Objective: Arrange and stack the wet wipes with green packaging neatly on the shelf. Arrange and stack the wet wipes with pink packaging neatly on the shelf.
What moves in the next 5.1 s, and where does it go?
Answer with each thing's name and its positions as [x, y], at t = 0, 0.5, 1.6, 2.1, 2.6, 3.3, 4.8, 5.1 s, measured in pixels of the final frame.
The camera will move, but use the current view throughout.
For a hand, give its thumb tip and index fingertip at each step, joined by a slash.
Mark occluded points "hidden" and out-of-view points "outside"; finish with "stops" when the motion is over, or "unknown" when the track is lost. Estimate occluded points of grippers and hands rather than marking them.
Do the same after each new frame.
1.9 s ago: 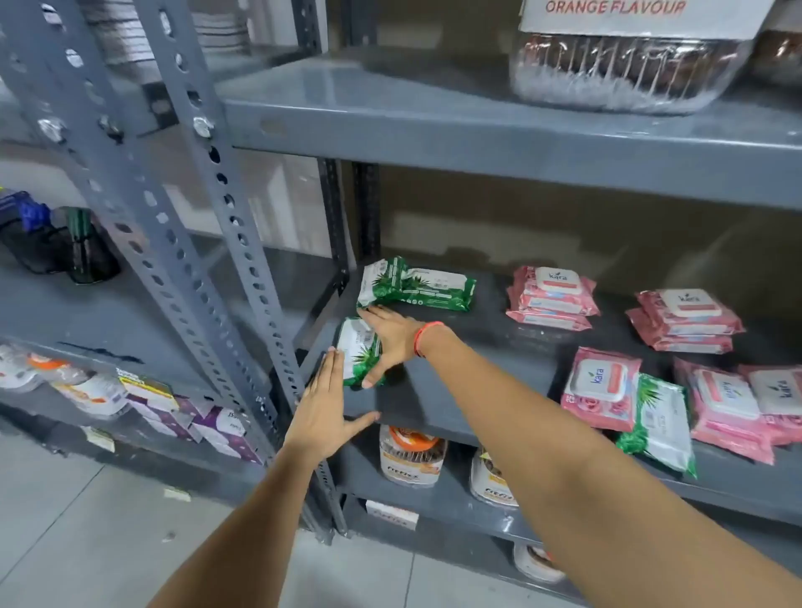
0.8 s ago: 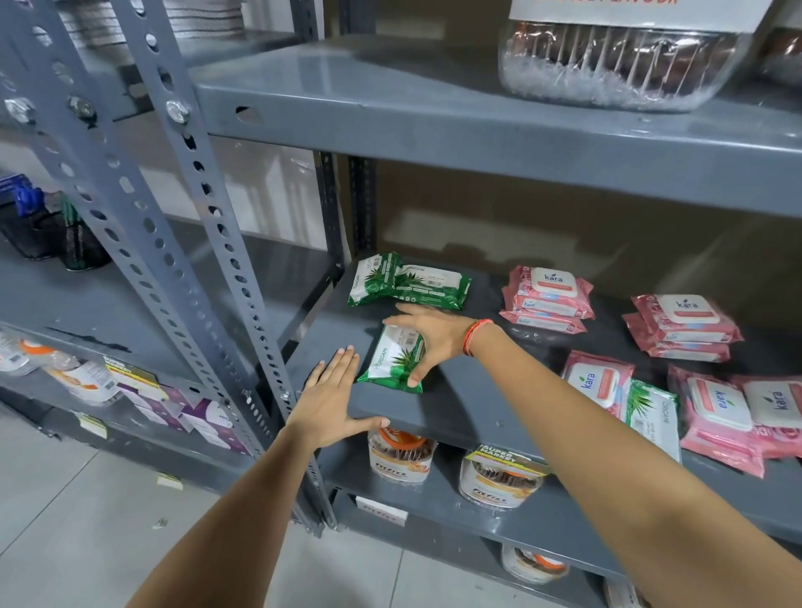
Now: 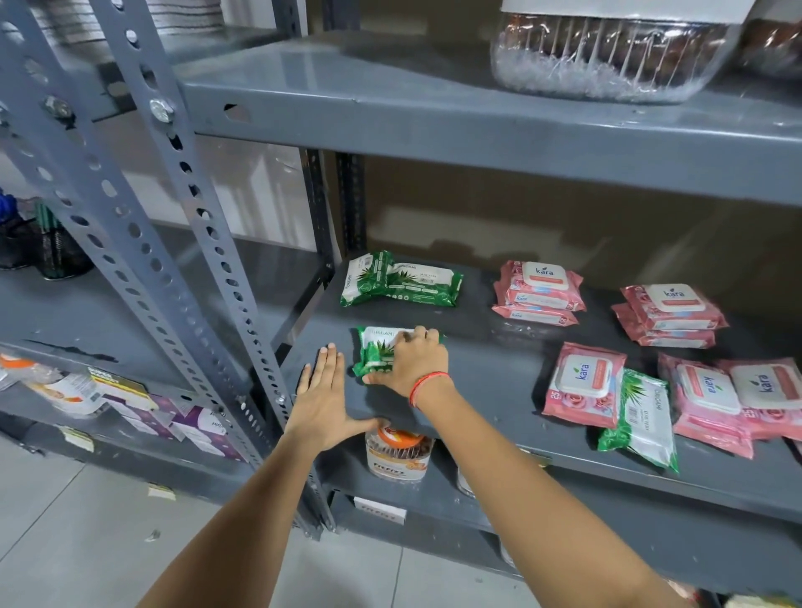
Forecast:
green wet wipes pack: [391, 352] [386, 349] [394, 376] stops
green wet wipes pack: [644, 419] [644, 419] [644, 419] [631, 407] [585, 348] [396, 338] [403, 345] [403, 345]
pink wet wipes packs: [584, 384] [584, 384] [584, 384] [584, 384] [584, 384] [584, 384] [570, 410] [573, 409]
left hand: [388, 420]/[335, 348] [388, 419]/[335, 348] [388, 423]/[337, 351] [388, 424]/[338, 352] [388, 423]/[338, 352] [389, 422]/[337, 350] [520, 463]/[497, 376] [510, 461]/[484, 375]
right hand: [363, 376]/[407, 340] [378, 374]/[397, 320] [596, 352]/[619, 342] [592, 405]/[644, 412] [556, 362]/[608, 359] [375, 348]/[421, 320] [574, 407]/[538, 353] [578, 409]/[523, 359]

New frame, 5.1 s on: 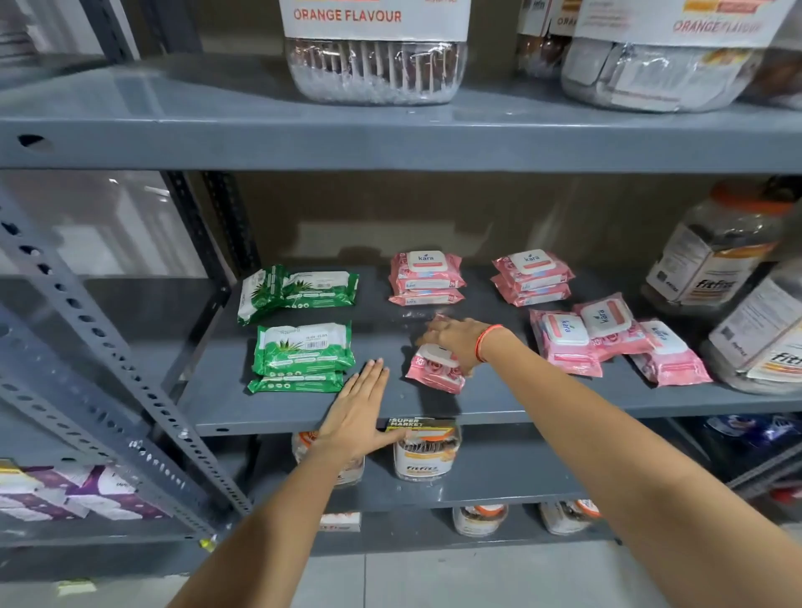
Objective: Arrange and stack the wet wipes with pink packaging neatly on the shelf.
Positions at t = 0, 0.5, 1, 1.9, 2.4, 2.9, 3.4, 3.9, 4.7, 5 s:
pink wet wipes pack: [565, 340] [565, 340] [565, 340] [565, 340] [548, 336] [440, 335] stops
left hand: [415, 430]/[385, 360] [414, 427]/[382, 360] [416, 426]/[382, 359] [419, 417]/[382, 360] [423, 413]/[383, 361] [422, 410]/[382, 366] [421, 411]/[383, 365] [421, 412]/[383, 364] [528, 419]/[516, 363] [552, 417]/[545, 367]
right hand: [469, 370]/[418, 338] [447, 375]/[433, 331] [449, 381]/[430, 327] [457, 335]/[477, 303] [525, 327]/[569, 327] [438, 359]/[456, 319] [444, 354]/[453, 320] [458, 352]/[441, 315] [551, 332]/[561, 312] [584, 335]/[619, 308]

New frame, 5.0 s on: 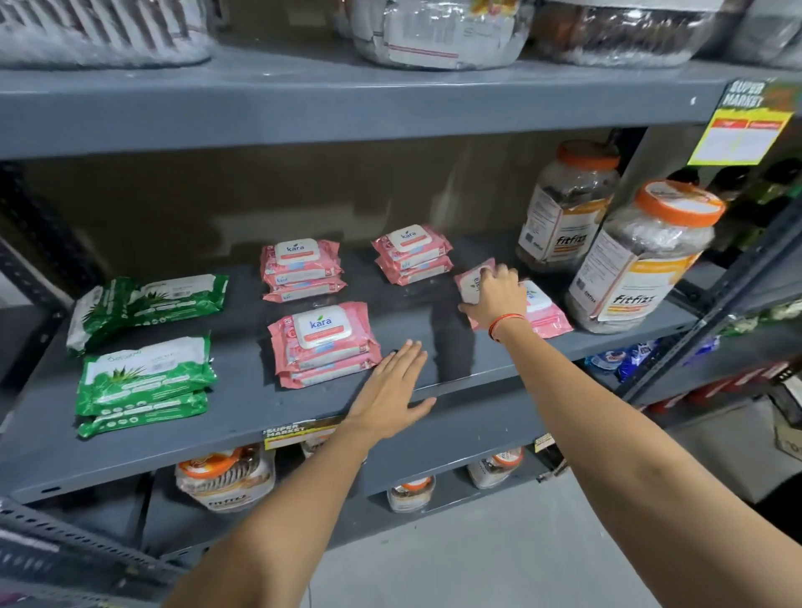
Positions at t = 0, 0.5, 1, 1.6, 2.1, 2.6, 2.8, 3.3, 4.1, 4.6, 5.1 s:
pink wet wipes pack: [477, 288] [472, 289] [462, 318] [451, 321] [456, 315] [464, 315] [464, 315] [464, 315] [464, 315] [471, 324] [472, 321]
pink wet wipes packs: [541, 310] [541, 310] [541, 310] [541, 310] [541, 310] [519, 303] [520, 304] [463, 295] [456, 308] [462, 306] [465, 303]
left hand: [433, 392]/[423, 345] [425, 389]/[415, 352] [422, 392]/[408, 361] [423, 393]/[409, 360] [422, 393]/[408, 365] [422, 394]/[409, 361] [423, 393]/[408, 362] [423, 393]/[408, 363] [423, 394]/[410, 362] [451, 361]/[439, 310] [453, 343]/[448, 299]
right hand: [459, 305]/[488, 274] [454, 309]/[492, 276] [443, 322]/[468, 289] [437, 342]/[446, 302] [444, 327]/[457, 297] [502, 304]/[539, 286] [503, 313]/[541, 297] [461, 311]/[489, 288] [486, 316]/[455, 280] [481, 340]/[490, 277] [485, 333]/[492, 285]

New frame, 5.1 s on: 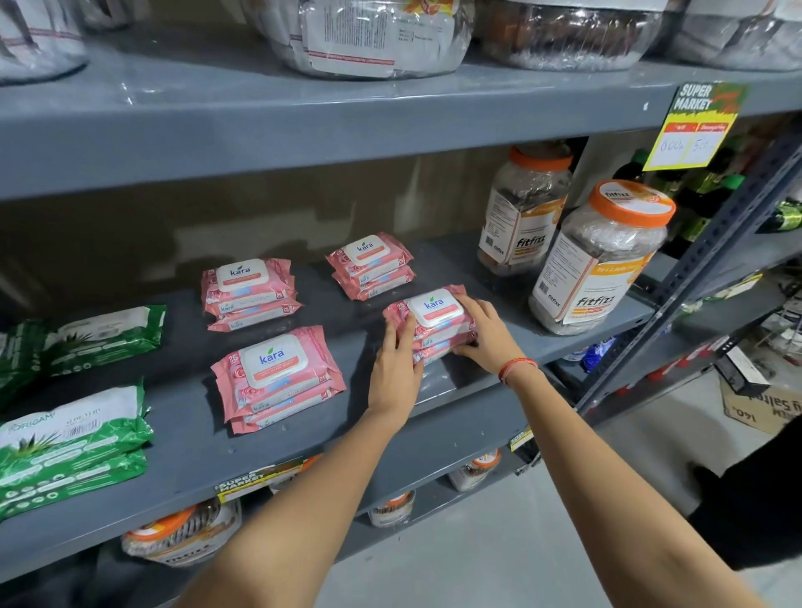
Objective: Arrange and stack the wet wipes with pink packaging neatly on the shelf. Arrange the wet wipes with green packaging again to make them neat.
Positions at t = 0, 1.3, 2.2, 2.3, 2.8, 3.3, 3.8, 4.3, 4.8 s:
green wet wipes pack: [73, 484] [73, 484] [59, 485] [60, 486] [36, 497] stops
green wet wipes pack: [70, 434] [70, 434] [62, 442] [62, 441] [41, 446] stops
green wet wipes pack: [18, 357] [18, 357] [18, 357] [18, 357] [18, 357] outside [5, 370] [94, 326] [92, 327]
left hand: [420, 361]/[411, 315] [225, 430]/[199, 378] [35, 497]/outside [36, 497]/outside [54, 522]/outside [66, 543]/outside stops
right hand: [452, 348]/[455, 297] [270, 406]/[264, 349] [128, 469]/[87, 415] [125, 471]/[86, 416] [17, 419]/[33, 349] outside/[20, 349] outside/[27, 375] [93, 326]/[116, 323] [93, 351]/[56, 329]

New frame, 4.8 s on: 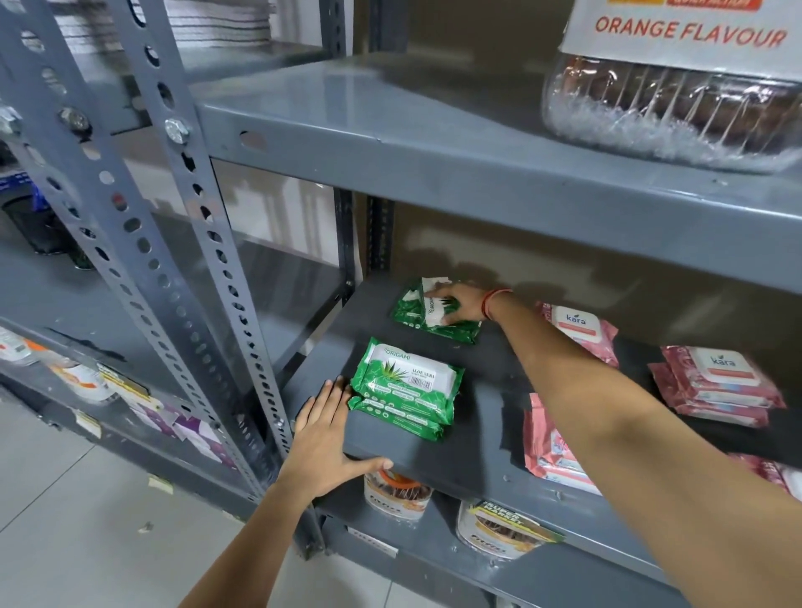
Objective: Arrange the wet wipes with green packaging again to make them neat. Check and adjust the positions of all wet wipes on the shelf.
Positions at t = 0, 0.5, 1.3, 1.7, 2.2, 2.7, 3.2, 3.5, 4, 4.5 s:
left hand: [393, 462]/[343, 383] [393, 460]/[343, 383] [394, 462]/[346, 392] [393, 461]/[347, 403] [390, 460]/[342, 383] [390, 461]/[342, 391] [392, 465]/[338, 391] [473, 515]/[440, 440] [523, 533]/[485, 468] [534, 539]/[495, 465]
right hand: [442, 323]/[426, 293] [412, 302]/[433, 275] [407, 320]/[440, 281] [406, 325]/[426, 276] [399, 317]/[429, 276] [370, 428]/[391, 373] [381, 437]/[396, 374] [466, 421]/[495, 369] [536, 468]/[571, 418] [537, 465]/[563, 424]

